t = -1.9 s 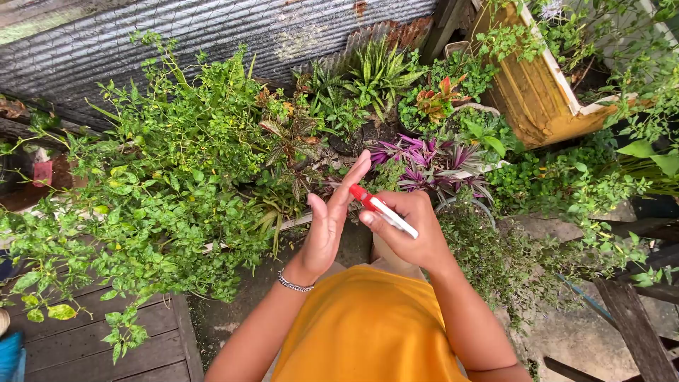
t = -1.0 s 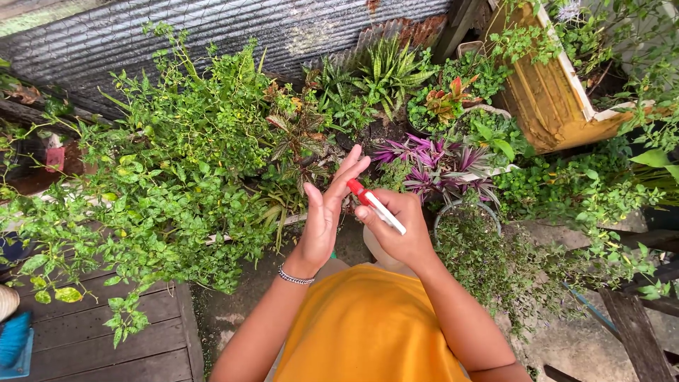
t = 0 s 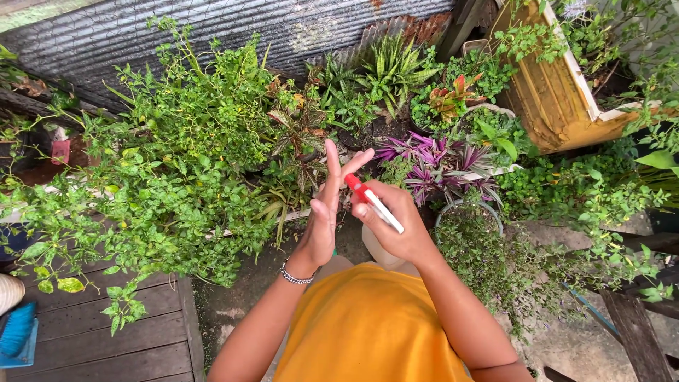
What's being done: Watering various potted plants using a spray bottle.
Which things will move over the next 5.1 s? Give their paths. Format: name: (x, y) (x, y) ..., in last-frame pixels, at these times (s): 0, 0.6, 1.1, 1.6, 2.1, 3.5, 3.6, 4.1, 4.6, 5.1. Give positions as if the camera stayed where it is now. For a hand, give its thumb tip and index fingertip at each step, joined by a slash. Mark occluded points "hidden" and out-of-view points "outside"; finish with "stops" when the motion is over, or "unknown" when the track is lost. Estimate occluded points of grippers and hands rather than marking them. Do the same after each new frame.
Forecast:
translucent spray bottle with red and white trigger head: (383, 221) (410, 218) (430, 208) (429, 199) (432, 184) (437, 178) (429, 180) (444, 178) (443, 180) (441, 185)
left hand: (315, 203)/(327, 136) (326, 189)/(344, 125) (365, 180)/(383, 119) (385, 169)/(382, 108) (381, 158)/(373, 103) (376, 155)/(367, 112) (381, 156)/(372, 114) (370, 147)/(409, 129) (378, 146)/(415, 126) (384, 138)/(422, 123)
right hand: (354, 207)/(356, 207) (398, 197)/(386, 198) (409, 193)/(399, 190) (414, 172)/(411, 192) (412, 167)/(404, 173) (415, 158)/(409, 165) (416, 153)/(411, 169) (421, 165)/(409, 161) (417, 175)/(412, 170) (417, 185)/(412, 175)

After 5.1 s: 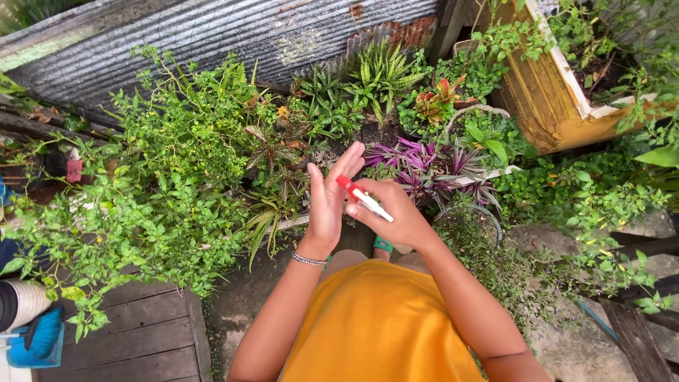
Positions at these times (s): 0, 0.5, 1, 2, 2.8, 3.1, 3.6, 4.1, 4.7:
translucent spray bottle with red and white trigger head: (377, 210) (393, 228) (413, 230) (378, 181) (389, 150) (415, 133) (431, 143) (428, 176) (353, 236)
left hand: (311, 166)/(359, 145) (348, 153)/(391, 139) (353, 131)/(415, 127) (360, 117)/(376, 105) (356, 93)/(356, 119) (345, 108)/(350, 107) (344, 120)/(351, 129) (302, 118)/(285, 137) (245, 149)/(294, 128)
right hand: (349, 211)/(350, 199) (368, 224)/(367, 219) (390, 206)/(382, 213) (347, 162)/(348, 174) (361, 136)/(368, 145) (401, 98)/(397, 113) (424, 107)/(415, 122) (425, 140)/(414, 149) (332, 245)/(329, 228)

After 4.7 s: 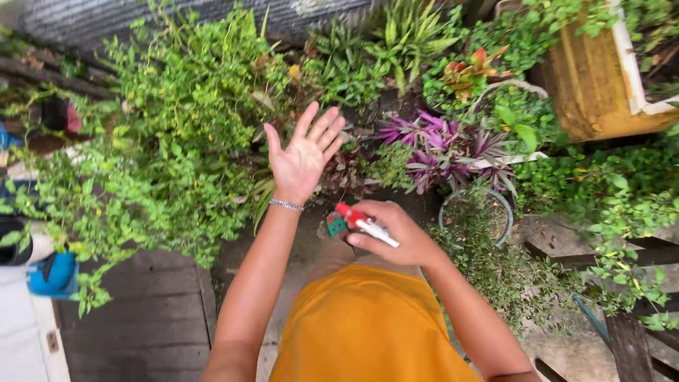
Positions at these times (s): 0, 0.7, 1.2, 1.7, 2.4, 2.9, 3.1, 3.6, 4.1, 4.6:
translucent spray bottle with red and white trigger head: (373, 231) (311, 285) (284, 312) (287, 315) (280, 312) (289, 291) (300, 284) (317, 280) (330, 249) (324, 234)
left hand: (262, 121)/(317, 101) (222, 163)/(251, 146) (259, 201)/(253, 199) (243, 223)/(238, 220) (238, 232)/(231, 229) (245, 219)/(240, 216) (259, 207)/(255, 203) (299, 191)/(294, 180) (325, 175)/(318, 160) (317, 157)/(311, 140)
right hand: (350, 239)/(347, 219) (283, 300)/(291, 279) (261, 328)/(281, 310) (268, 330)/(290, 315) (261, 322)/(284, 313) (268, 298)/(291, 291) (280, 291)/(307, 285) (296, 289)/(319, 279) (310, 251)/(333, 254) (300, 237)/(324, 234)

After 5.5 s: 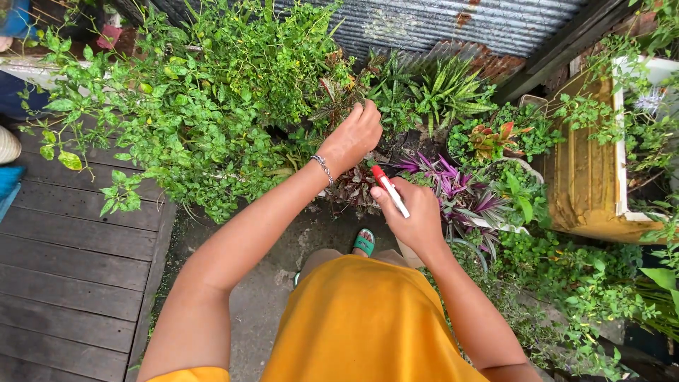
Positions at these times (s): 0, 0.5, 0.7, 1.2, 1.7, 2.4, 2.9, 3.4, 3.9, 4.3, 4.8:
translucent spray bottle with red and white trigger head: (397, 204) (401, 199) (397, 193) (399, 188) (419, 198) (421, 200) (419, 197) (417, 195) (417, 192) (422, 202) (453, 232)
left hand: (368, 134)/(366, 122) (363, 126)/(363, 98) (361, 128)/(365, 97) (363, 127)/(371, 93) (367, 133)/(374, 108) (346, 116)/(374, 94) (350, 119)/(375, 97) (359, 126)/(388, 105) (342, 111)/(362, 127) (354, 114)/(352, 141) (373, 123)/(391, 142)
right hand: (372, 189)/(390, 201) (381, 180)/(392, 191) (375, 178)/(388, 189) (379, 168)/(390, 176) (425, 162)/(402, 169) (408, 167)/(402, 182) (402, 166)/(404, 180) (399, 164)/(403, 178) (400, 169)/(401, 165) (411, 179)/(409, 173) (458, 209)/(452, 192)

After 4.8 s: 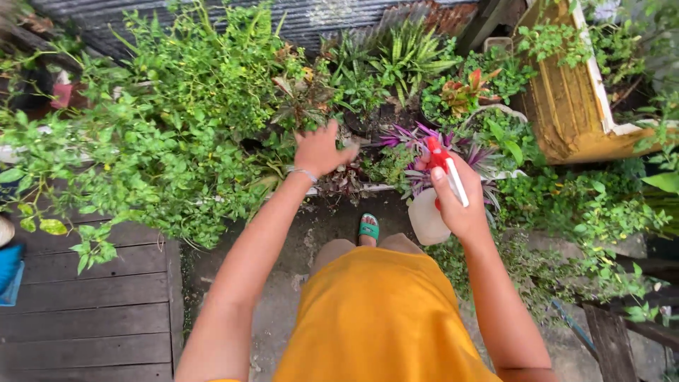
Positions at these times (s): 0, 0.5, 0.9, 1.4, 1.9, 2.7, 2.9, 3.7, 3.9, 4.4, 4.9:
translucent spray bottle with red and white trigger head: (436, 194) (428, 190) (404, 187) (362, 188) (268, 234) (129, 275) (92, 240) outside outside outside outside
left hand: (335, 106)/(361, 120) (346, 185)/(332, 169) (310, 217)/(294, 204) (313, 325)/(334, 338) (308, 325)/(307, 324) (170, 303)/(160, 266) (121, 275)/(120, 237) outside outside outside outside
right hand: (434, 170)/(427, 154) (432, 154)/(418, 145) (398, 164)/(390, 157) (352, 164)/(345, 158) (250, 243)/(241, 209) (94, 254)/(107, 239) (9, 228)/(32, 213) outside outside outside outside

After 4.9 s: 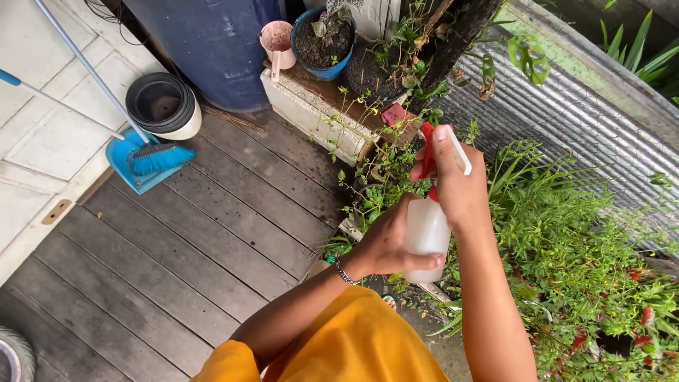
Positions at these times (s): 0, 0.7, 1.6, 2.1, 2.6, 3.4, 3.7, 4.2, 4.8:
left hand: (438, 260)/(426, 201) (441, 255)/(426, 191) (445, 255)/(429, 191) (442, 254)/(421, 181) (441, 255)/(425, 198) (439, 252)/(423, 200) (438, 252)/(427, 201) (440, 252)/(427, 188) (440, 255)/(430, 188)
right hand: (440, 130)/(420, 159) (440, 124)/(424, 159) (437, 130)/(424, 166) (427, 133)/(418, 165) (428, 137)/(417, 162) (430, 136)/(419, 161) (429, 136)/(420, 161) (436, 136)/(423, 166) (428, 140)/(421, 171)

